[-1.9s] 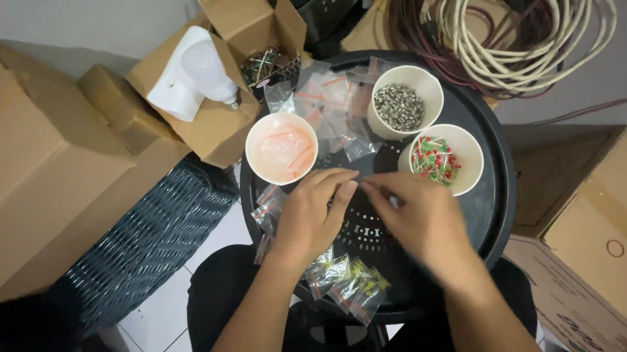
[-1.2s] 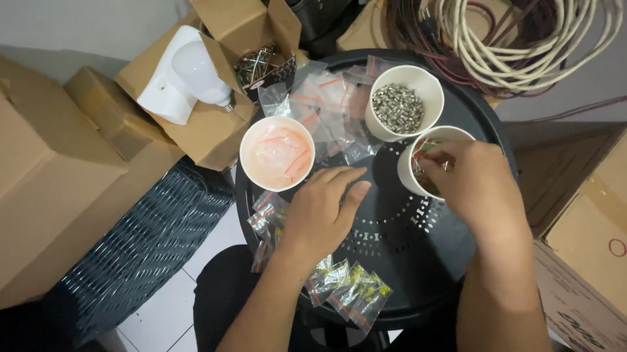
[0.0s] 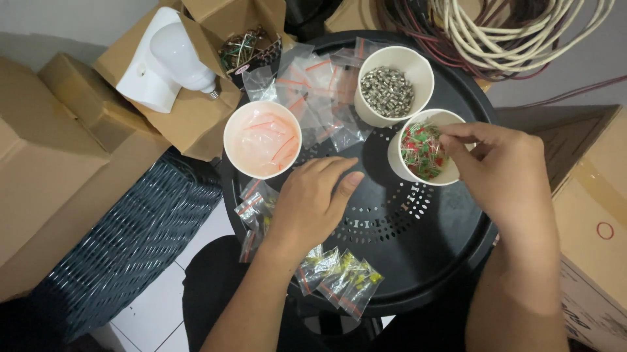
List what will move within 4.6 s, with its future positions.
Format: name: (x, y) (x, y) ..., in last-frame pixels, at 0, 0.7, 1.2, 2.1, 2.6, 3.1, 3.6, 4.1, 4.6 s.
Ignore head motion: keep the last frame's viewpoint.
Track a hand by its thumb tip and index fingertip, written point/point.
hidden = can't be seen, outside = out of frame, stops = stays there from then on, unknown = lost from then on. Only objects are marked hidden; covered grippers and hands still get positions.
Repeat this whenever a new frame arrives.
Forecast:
small yellow LED: hidden hidden hidden (429, 135) (368, 167) hidden hidden hidden hidden
left hand: (357, 176)/(356, 161) (364, 172)/(357, 161) (364, 173)/(356, 160) (351, 173)/(352, 156) (314, 170)/(339, 148) (311, 169)/(338, 150) (298, 163)/(333, 154) (297, 162)/(333, 148) (298, 161)/(330, 145)
right hand: (448, 140)/(440, 131) (424, 143)/(430, 141) (426, 152)/(431, 143) (432, 139)/(439, 121) (382, 173)/(372, 163) (349, 197)/(342, 165) (343, 189)/(336, 161) (342, 188)/(330, 165) (363, 163)/(359, 151)

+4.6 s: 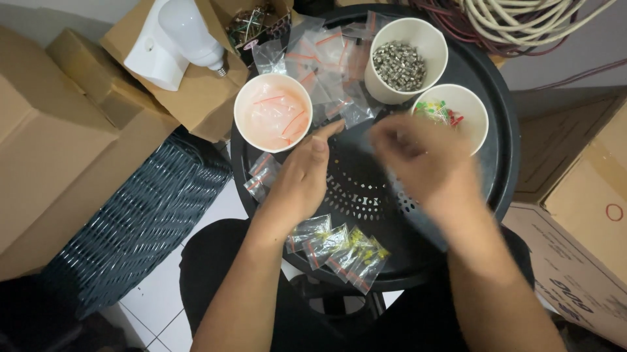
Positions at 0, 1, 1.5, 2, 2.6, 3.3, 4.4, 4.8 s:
left hand: (312, 128)/(341, 120) (325, 140)/(347, 123) (327, 140)/(348, 124) (330, 140)/(348, 124) (332, 140)/(348, 126) (337, 141)/(348, 126) (323, 137)/(348, 122) (326, 138)/(348, 123)
right hand: (375, 137)/(371, 124) (447, 131)/(444, 128) (452, 129)/(441, 126) (445, 112)/(458, 113) (428, 116)/(432, 115) (425, 136)/(425, 114) (443, 119)/(444, 107) (425, 113)/(441, 110)

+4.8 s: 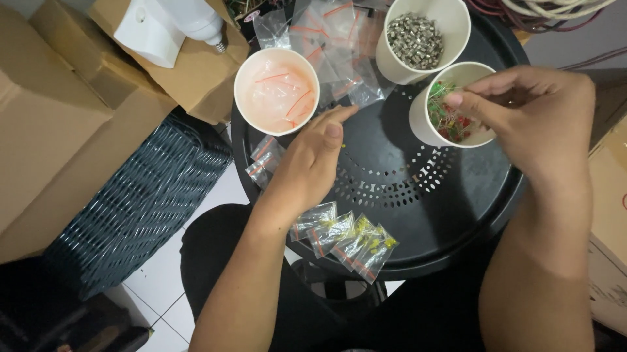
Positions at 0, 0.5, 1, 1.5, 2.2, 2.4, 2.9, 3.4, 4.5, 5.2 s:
paper cup of mixed colored LEDs: (455, 105) (455, 105) (455, 105) (455, 105) (455, 105) (455, 105) (468, 108) (476, 104) (478, 107) (466, 106)
small yellow LED: (448, 98) (395, 128) (351, 152) stops
small yellow LED: hidden hidden hidden hidden (453, 99) (452, 99) (436, 110) (418, 123) hidden hidden
left hand: (337, 121)/(359, 105) (336, 123)/(359, 106) (328, 117)/(356, 107) (329, 117)/(356, 107) (341, 122)/(359, 106) (340, 122)/(360, 105) (350, 120)/(361, 105) (381, 143)/(366, 105) (351, 160)/(358, 161) (363, 170)/(359, 146)
right hand: (444, 94)/(463, 91) (372, 155)/(373, 140) (359, 154)/(349, 140) (356, 162)/(345, 143) (455, 107)/(457, 106) (451, 108)/(449, 98) (497, 85)/(477, 74) (429, 97)/(425, 89) (462, 71)/(458, 69) (473, 60)/(466, 66)

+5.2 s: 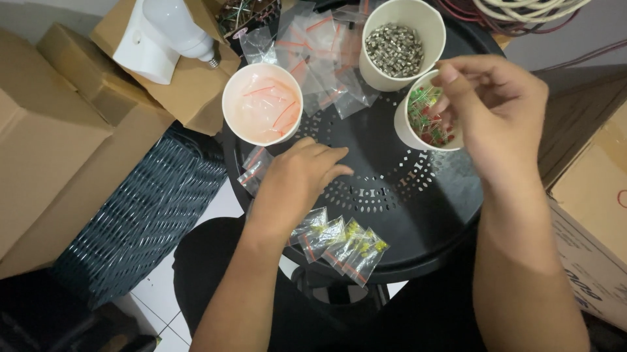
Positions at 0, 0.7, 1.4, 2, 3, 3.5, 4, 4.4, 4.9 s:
paper cup of mixed colored LEDs: (435, 111) (439, 109) (432, 110) (420, 117) (411, 118) (401, 118) stops
left hand: (349, 175)/(344, 152) (347, 172)/(342, 142) (339, 148)/(344, 138) (338, 149)/(344, 134) (333, 146)/(344, 132) (337, 147)/(343, 131) (319, 142)/(343, 129) stops
right hand: (443, 67)/(437, 72) (474, 90)/(462, 82) (453, 106)/(425, 93) (418, 119)/(413, 98) (439, 84)/(427, 78) (403, 107)/(409, 97) (345, 174)/(343, 168) (359, 166)/(347, 165) (353, 173)/(341, 168)

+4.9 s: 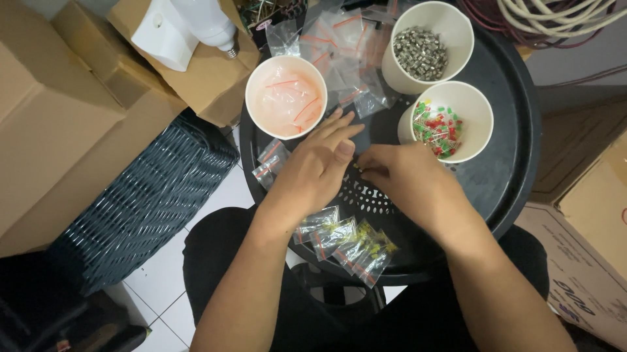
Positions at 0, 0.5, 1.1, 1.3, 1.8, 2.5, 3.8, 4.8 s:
paper cup of mixed colored LEDs: (449, 121) (449, 121) (449, 121) (449, 121) (449, 121) (437, 119) stops
left hand: (347, 139)/(363, 130) (345, 139)/(365, 130) (347, 141)/(362, 130) (346, 138)/(363, 130) (348, 139)/(362, 131) (354, 142)/(365, 127) (360, 142)/(365, 128) (361, 142)/(364, 127)
right hand: (371, 174)/(359, 167) (383, 173)/(373, 165) (442, 113)/(434, 107) (440, 111)/(431, 106) (443, 116)/(435, 111) (435, 112)/(447, 124) (441, 118)/(431, 107) (456, 114)/(449, 100)

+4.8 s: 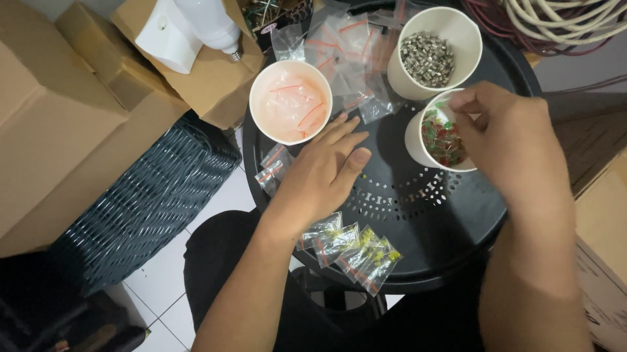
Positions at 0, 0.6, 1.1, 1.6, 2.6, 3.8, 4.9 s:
paper cup of mixed colored LEDs: (445, 130) (449, 130) (452, 132) (452, 133) (462, 133) stops
left hand: (368, 151)/(370, 134) (370, 150)/(370, 134) (370, 151)/(371, 136) (371, 151)/(371, 136) (372, 153)/(369, 135) (355, 145)/(375, 135) (357, 145)/(371, 134)
right hand: (464, 122)/(457, 108) (442, 122)/(433, 120) (462, 128)/(461, 105) (448, 133)/(452, 98) (439, 139)/(427, 137) (394, 182)/(380, 172) (376, 201)/(382, 203)

